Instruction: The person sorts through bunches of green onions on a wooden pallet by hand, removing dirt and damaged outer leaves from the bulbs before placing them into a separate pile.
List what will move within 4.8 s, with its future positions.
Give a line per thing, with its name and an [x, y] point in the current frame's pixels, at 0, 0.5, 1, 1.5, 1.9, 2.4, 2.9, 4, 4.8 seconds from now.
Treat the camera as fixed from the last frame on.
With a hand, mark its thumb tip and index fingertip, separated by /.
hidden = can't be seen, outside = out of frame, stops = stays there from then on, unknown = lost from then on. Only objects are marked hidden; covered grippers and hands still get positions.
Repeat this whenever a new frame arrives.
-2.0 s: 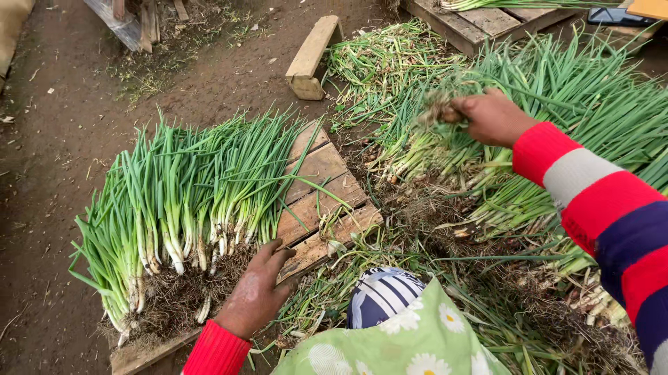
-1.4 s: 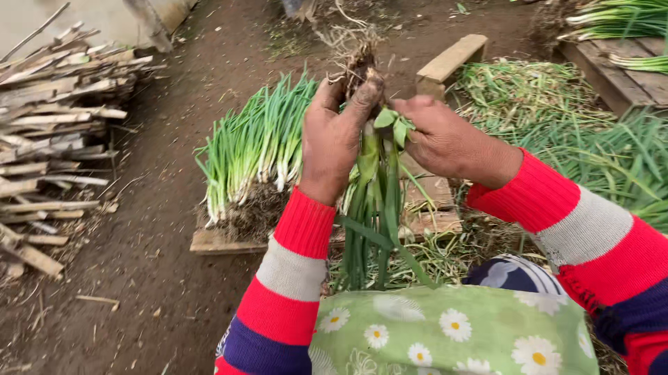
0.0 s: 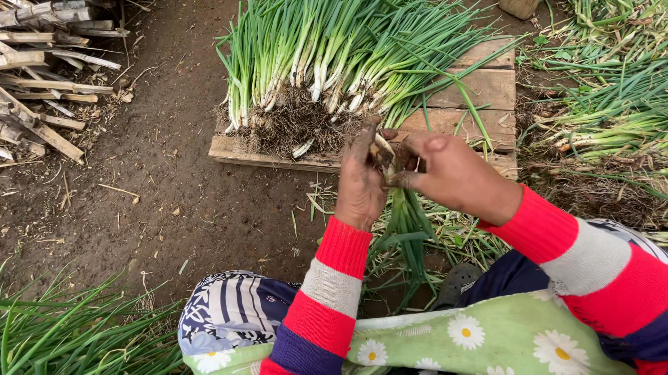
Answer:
thick-stemmed green onion bunch: [402, 203] [396, 195] [383, 200] [403, 203] [393, 200] [401, 205] [400, 214] [385, 213] [374, 230]
left hand: [373, 129]/[383, 123] [376, 145]/[380, 122] [364, 133]/[341, 116] [374, 114]/[362, 124] [398, 162]/[381, 122] [365, 154]/[367, 149] [381, 149]/[382, 141] [362, 153]/[353, 138] [304, 159]/[355, 166]
right hand: [387, 176]/[395, 162] [406, 155]/[414, 161] [464, 128]/[483, 153] [400, 155]/[418, 160] [423, 147]/[434, 170] [413, 171]/[427, 168] [395, 154]/[394, 167] [401, 178]/[405, 186] [387, 201]/[406, 218]

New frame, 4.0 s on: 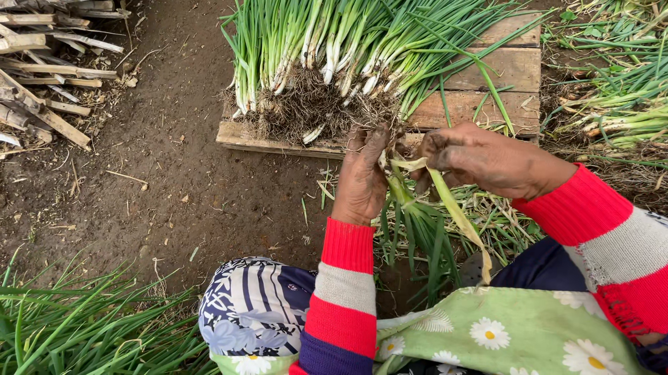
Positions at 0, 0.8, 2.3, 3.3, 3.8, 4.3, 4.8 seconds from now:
thick-stemmed green onion bunch: [405, 198] [393, 216] [372, 126] [421, 177] [465, 188] [533, 179] [504, 161]
left hand: [381, 135]/[369, 119] [319, 142]/[373, 149] [337, 15]/[340, 17] [415, 74]/[360, 64] [464, 157]/[470, 143] [552, 183]/[526, 175] [520, 167]/[500, 171]
right hand: [424, 161]/[428, 170] [413, 185]/[433, 203] [505, 119]/[546, 121] [448, 159]/[459, 177] [497, 69]/[483, 98] outside outside/[608, 4]

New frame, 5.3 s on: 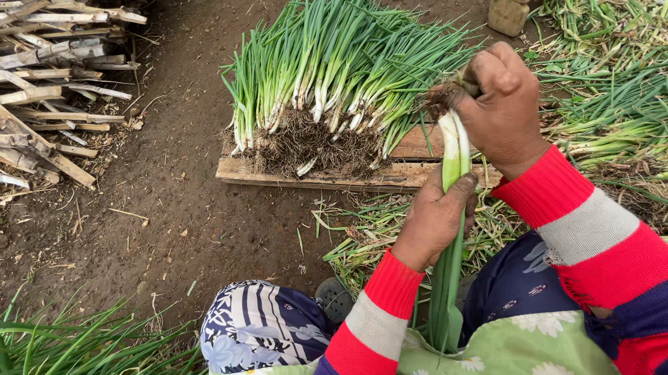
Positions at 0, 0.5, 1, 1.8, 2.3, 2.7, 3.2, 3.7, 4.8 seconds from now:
thick-stemmed green onion bunch: [454, 193] [479, 193] [477, 183] [448, 177] [378, 131] [285, 77] [237, 60] [275, 69] [453, 8]
left hand: [471, 178]/[467, 181] [493, 184]/[484, 192] [487, 171]/[472, 174] [450, 186]/[441, 180] [377, 83]/[378, 78] outside/[251, 6] outside outside outside
right hand: [439, 81]/[478, 91] [459, 61]/[490, 90] [494, 27]/[502, 59] [434, 124]/[454, 114] unknown

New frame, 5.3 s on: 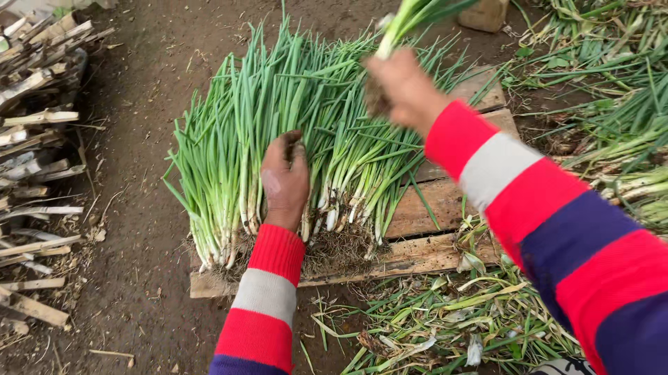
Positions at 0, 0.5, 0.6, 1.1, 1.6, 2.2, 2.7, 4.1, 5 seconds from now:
thick-stemmed green onion bunch: [402, 26] [337, 143] [330, 133] [330, 133] [330, 133] [330, 133] hidden hidden hidden
left hand: [300, 149]/[302, 136] [341, 197]/[342, 161] [344, 198]/[343, 161] [342, 227]/[349, 186] [395, 267]/[418, 223] outside unknown
right hand: [371, 59]/[376, 69] [350, 265]/[355, 259] [392, 268]/[399, 267] outside outside unknown

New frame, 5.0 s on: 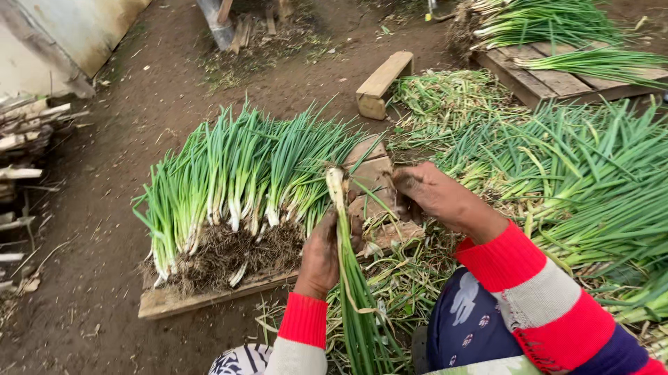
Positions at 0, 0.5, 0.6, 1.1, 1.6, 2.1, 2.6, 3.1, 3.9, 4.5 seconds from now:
slender green onion bunch with brown skins: [351, 266] [341, 239] [336, 246] [328, 252] [331, 262] [344, 250] [334, 251] [325, 250] [327, 266] [272, 276]
left hand: [334, 212]/[351, 213] [323, 210]/[313, 204] [319, 207]/[310, 204] [322, 217]/[300, 207] [319, 229]/[306, 213] [339, 221]/[325, 205] [338, 219]/[322, 211] [333, 220]/[318, 210] [330, 242]/[324, 229] [289, 252]/[283, 240]
right hand: [388, 173]/[391, 205] [351, 226]/[356, 220] [340, 236]/[344, 229] [346, 213]/[341, 216] [353, 204]/[356, 208] [330, 190]/[333, 190] [327, 204]/[342, 212] [352, 177]/[353, 184] [322, 216]/[349, 240] [341, 256]/[356, 270]

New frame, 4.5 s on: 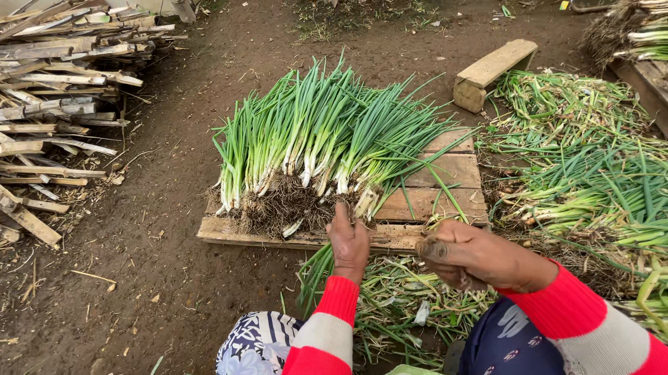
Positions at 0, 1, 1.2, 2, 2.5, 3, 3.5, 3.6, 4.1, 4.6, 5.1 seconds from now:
slender green onion bunch with brown skins: [339, 240] [414, 250] [420, 265] [444, 231] [441, 242] [433, 253] [446, 253] [453, 243] [477, 234] [482, 239] [481, 244]
left hand: [359, 221]/[356, 207] [375, 181]/[389, 182] [383, 172]/[399, 178] [412, 216]/[415, 203] [400, 215]/[394, 210] [417, 232]/[409, 233] [427, 227]/[429, 219] [411, 218]/[418, 212] [325, 206]/[295, 192] [350, 238]/[318, 222] [354, 237]/[322, 212]
right hand: [426, 245]/[435, 264] [408, 188]/[409, 192] [382, 220]/[383, 201] [445, 170]/[445, 180] [451, 165]/[461, 169] [423, 198]/[414, 197] [411, 202]/[418, 204] [433, 188]/[435, 191] [452, 193]/[451, 195] [459, 194]/[454, 193] [457, 195]/[450, 189]

